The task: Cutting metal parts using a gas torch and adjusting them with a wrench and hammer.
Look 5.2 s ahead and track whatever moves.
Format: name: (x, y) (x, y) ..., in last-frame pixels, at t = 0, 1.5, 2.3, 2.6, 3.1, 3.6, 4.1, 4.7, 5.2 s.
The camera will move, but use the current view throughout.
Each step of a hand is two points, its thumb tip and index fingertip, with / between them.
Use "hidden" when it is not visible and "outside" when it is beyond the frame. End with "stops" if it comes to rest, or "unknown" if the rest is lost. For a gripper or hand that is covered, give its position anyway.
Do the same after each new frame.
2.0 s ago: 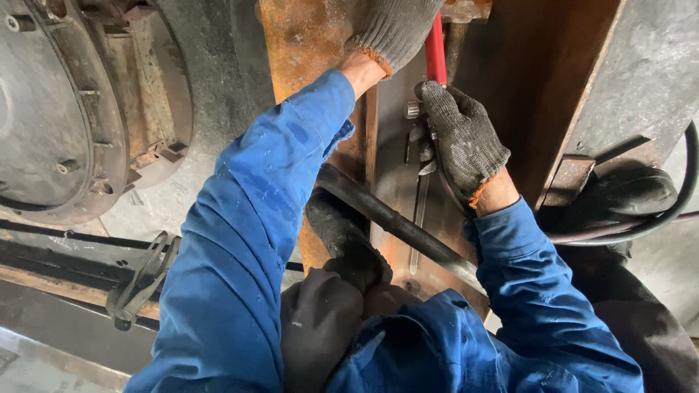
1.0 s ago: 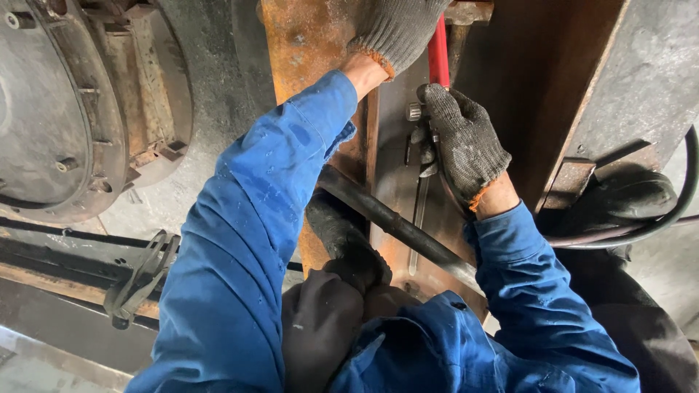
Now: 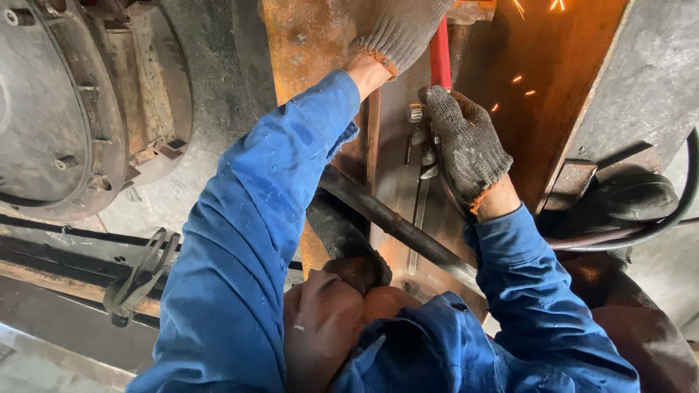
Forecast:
gas cutting torch with red handle: (440, 68) (444, 76) (444, 80) (443, 81) (444, 82) (443, 85) stops
left hand: (435, 15)/(437, 17) (456, 8)/(445, 18) (456, 12)/(441, 22) (460, 11)/(443, 20) (469, 2)/(435, 24) (466, 5)/(441, 28) (467, 6)/(445, 19) stops
right hand: (431, 94)/(415, 105) (431, 102)/(418, 113) (433, 105)/(419, 117) (433, 106)/(417, 117) (434, 107)/(418, 118) (434, 109)/(419, 122) (433, 112)/(418, 126) (435, 113)/(419, 127) (434, 115)/(420, 136)

